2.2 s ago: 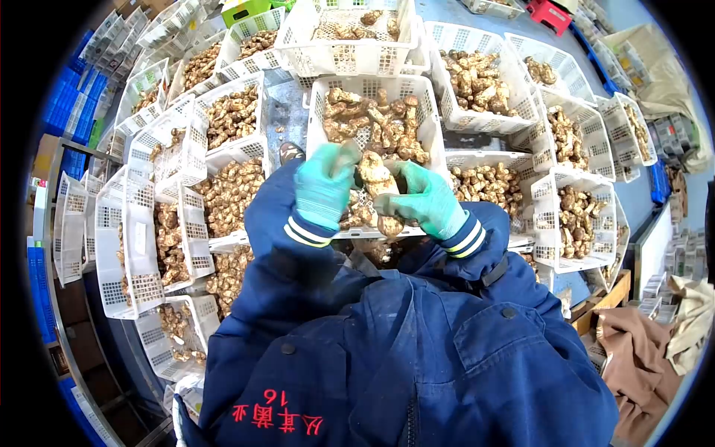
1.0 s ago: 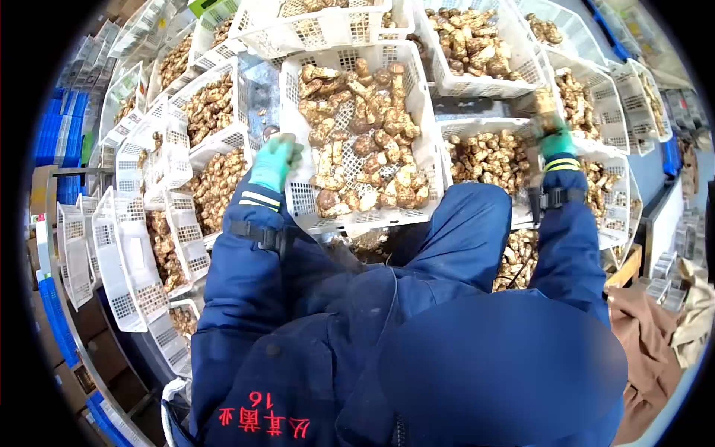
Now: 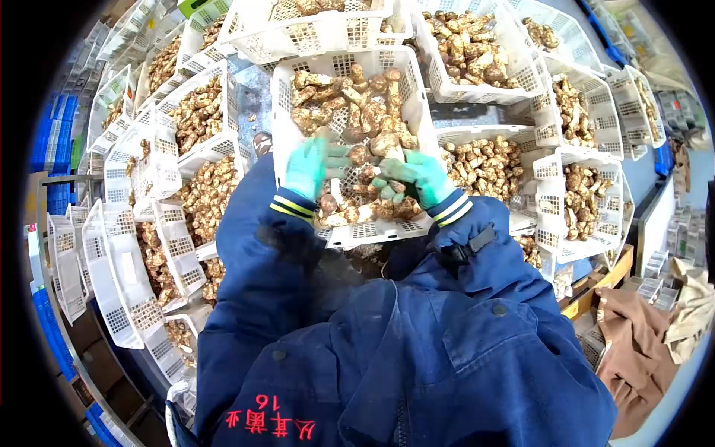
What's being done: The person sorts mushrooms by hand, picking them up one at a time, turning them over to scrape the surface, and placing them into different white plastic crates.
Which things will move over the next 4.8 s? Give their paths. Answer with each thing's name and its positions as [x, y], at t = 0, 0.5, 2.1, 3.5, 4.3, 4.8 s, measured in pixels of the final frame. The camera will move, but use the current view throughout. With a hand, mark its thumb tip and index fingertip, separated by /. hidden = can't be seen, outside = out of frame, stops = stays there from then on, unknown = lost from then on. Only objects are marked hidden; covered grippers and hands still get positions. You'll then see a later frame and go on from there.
small round-capped mushroom: [389, 154] [432, 127] hidden hidden hidden hidden
white-stemmed mushroom: hidden [329, 160] [375, 135] hidden hidden hidden
large brown-capped mushroom: hidden hidden hidden [342, 171] [389, 139] [401, 117]
left hand: [330, 134]/[340, 141] [335, 176]/[312, 158] [380, 169]/[357, 131] [340, 163]/[340, 153] [329, 138]/[342, 143] [355, 194]/[345, 169]
right hand: [388, 165]/[380, 163] [446, 125]/[428, 125] [377, 145]/[362, 136] [379, 152]/[373, 133] [408, 136]/[379, 137] [407, 132]/[404, 120]

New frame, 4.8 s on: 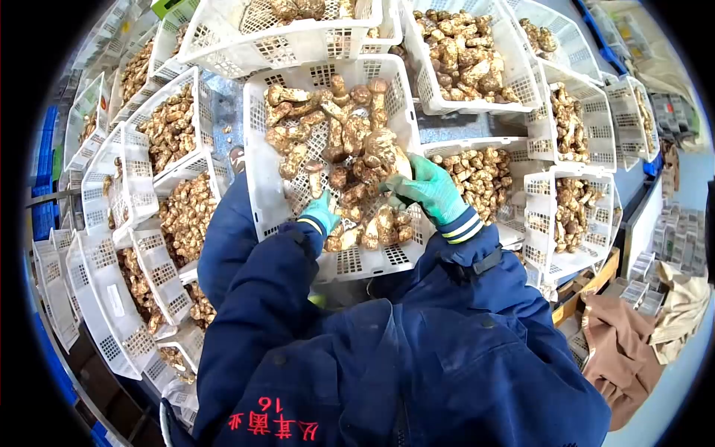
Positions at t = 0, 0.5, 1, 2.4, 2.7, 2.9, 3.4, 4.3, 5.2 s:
large brown-capped mushroom: [389, 156] outside hidden hidden hidden hidden hidden hidden hidden
small brown mushroom: hidden hidden hidden hidden [370, 186] [445, 172] [544, 258] hidden hidden
mottled round-capped mushroom: hidden hidden hidden hidden hidden hidden hidden [377, 205] [399, 47]
left hand: [338, 217]/[327, 190] [349, 218]/[344, 195] [309, 177]/[306, 151] [328, 169]/[340, 165] [372, 203]/[373, 186] [346, 181]/[338, 163] [309, 177]/[295, 149] [342, 171]/[387, 222] [340, 246]/[334, 240]
right hand: [396, 179]/[392, 157] [359, 4]/[354, 6] [369, 188]/[356, 185] [401, 154]/[391, 146] [367, 181]/[364, 182] [445, 176]/[439, 180] [545, 259]/[537, 254] [394, 228]/[397, 188] [424, 44]/[393, 37]

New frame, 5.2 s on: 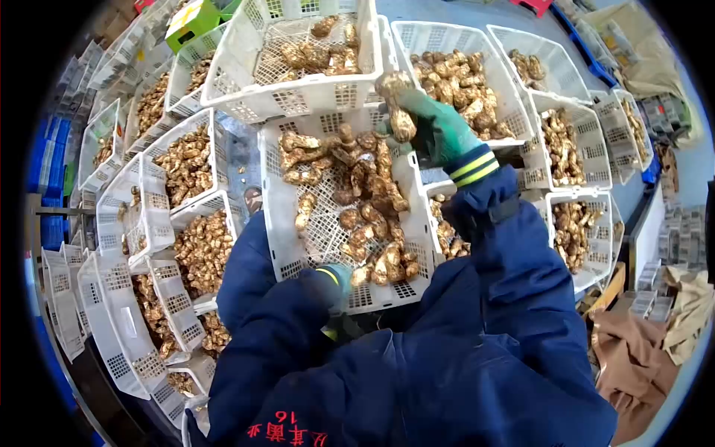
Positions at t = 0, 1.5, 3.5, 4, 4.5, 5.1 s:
long mottled mushroom: hidden [337, 267] [343, 294] [380, 321] [384, 300] [419, 260]
left hand: [351, 282]/[346, 276] [340, 273]/[328, 235] [366, 325]/[360, 295] [389, 350]/[391, 328] [381, 343]/[392, 322] [273, 257]/[273, 235]
right hand: [418, 101]/[393, 94] [352, 260]/[324, 219] [376, 324]/[369, 322] [403, 314]/[381, 284] [419, 290]/[402, 280] [432, 267]/[413, 257]

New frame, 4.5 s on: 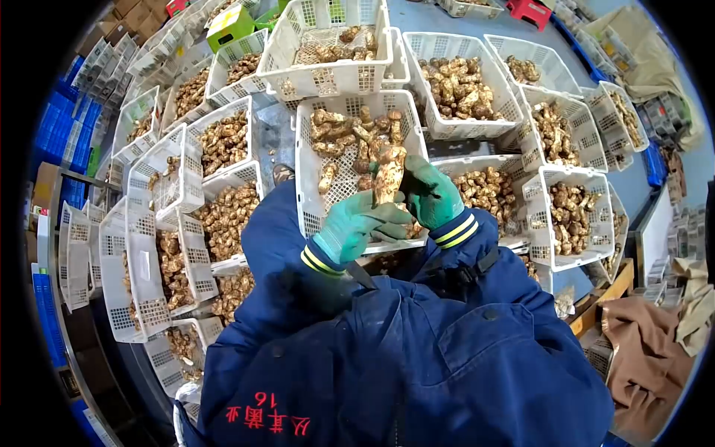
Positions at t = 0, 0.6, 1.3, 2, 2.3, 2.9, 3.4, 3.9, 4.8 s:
long mottled mushroom: [389, 174] [417, 164] [449, 147] [470, 94] hidden hidden hidden hidden hidden
slender tan mushroom: [327, 177] [327, 177] [332, 166] [387, 151] [403, 147] hidden hidden hidden hidden
large dark-capped mushroom: hidden hidden hidden hidden hidden hidden hidden [369, 161] [388, 159]
left hand: [386, 212]/[396, 203] [307, 164]/[307, 155] [340, 181]/[321, 160] [387, 161]/[388, 146] [404, 174]/[394, 149] [360, 187]/[359, 182] [360, 180]/[355, 177] [358, 176]/[351, 147] [367, 217]/[392, 218]
right hand: [415, 169]/[403, 164] [427, 167]/[413, 166] [457, 156]/[444, 145] [478, 107]/[463, 108] [400, 155]/[394, 159] [361, 157]/[359, 143] [356, 170]/[353, 161] [388, 145]/[376, 147] [391, 181]/[374, 176]

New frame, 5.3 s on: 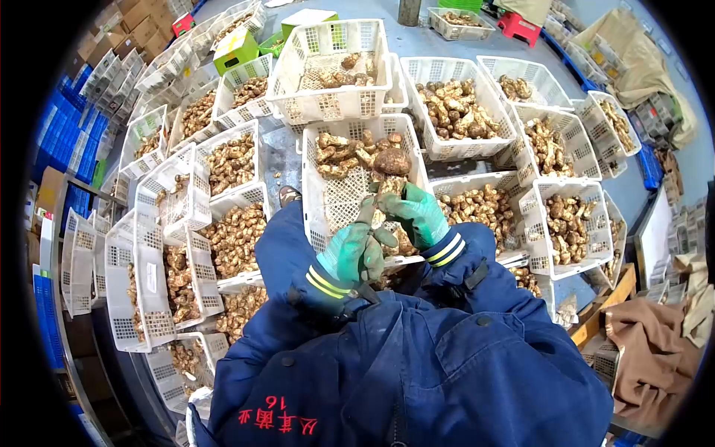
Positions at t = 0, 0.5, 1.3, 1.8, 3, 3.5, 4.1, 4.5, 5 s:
large dark-capped mushroom: [389, 175] [380, 192] [362, 186] [411, 184] hidden hidden hidden hidden hidden
mushroom with round reddish cap: hidden hidden hidden hidden [331, 132] [318, 133] [311, 176] [309, 180] [319, 182]
large broad-capped long-stemmed mushroom: hidden hidden hidden hidden hidden hidden hidden [360, 153] [351, 177]
left hand: [363, 224]/[374, 208] [360, 206]/[356, 174] [375, 214]/[383, 189] [405, 219]/[394, 190] [368, 222]/[371, 217] [358, 204]/[357, 200] [338, 193]/[339, 190] [339, 195]/[341, 192] [355, 205]/[352, 188]
right hand: [391, 201]/[384, 192] [396, 219]/[389, 213] [394, 213]/[383, 218] [402, 200]/[407, 209] [412, 150]/[410, 145] [338, 148]/[342, 138] [350, 156]/[348, 140] [360, 168]/[360, 166] [374, 190]/[373, 182]

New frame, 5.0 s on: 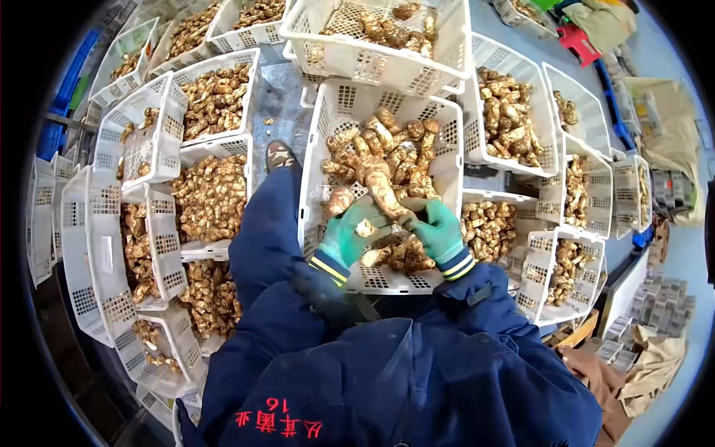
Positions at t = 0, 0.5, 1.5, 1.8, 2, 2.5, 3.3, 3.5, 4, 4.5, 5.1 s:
mushroom with round reddish cap: [341, 203] [356, 200] [370, 211] [335, 202] [349, 203] [345, 215] [352, 211] [352, 219] [391, 241] [421, 245] [409, 256]
large broad-capped long-stemmed mushroom: [380, 188] [383, 202] [425, 185] [431, 193] [427, 203] [386, 212] [381, 195] [397, 205] [564, 232] hidden hidden
left hand: [375, 226]/[376, 200] [382, 218]/[395, 209] [392, 234]/[400, 233] [369, 205]/[373, 199] [363, 197]/[379, 189] [375, 220]/[378, 208] [372, 227]/[384, 209] [363, 233]/[385, 206] [385, 244]/[391, 236] [396, 262]/[409, 252] [401, 258]/[394, 232]
right hand: [408, 218]/[408, 205] [417, 205]/[409, 188] [411, 209]/[424, 212] [428, 218]/[419, 205] [429, 232]/[408, 214] [388, 255]/[386, 254] [400, 246]/[391, 241] [426, 247]/[408, 247] [560, 254]/[550, 253] [595, 266]/[588, 256] [412, 234]/[414, 199]

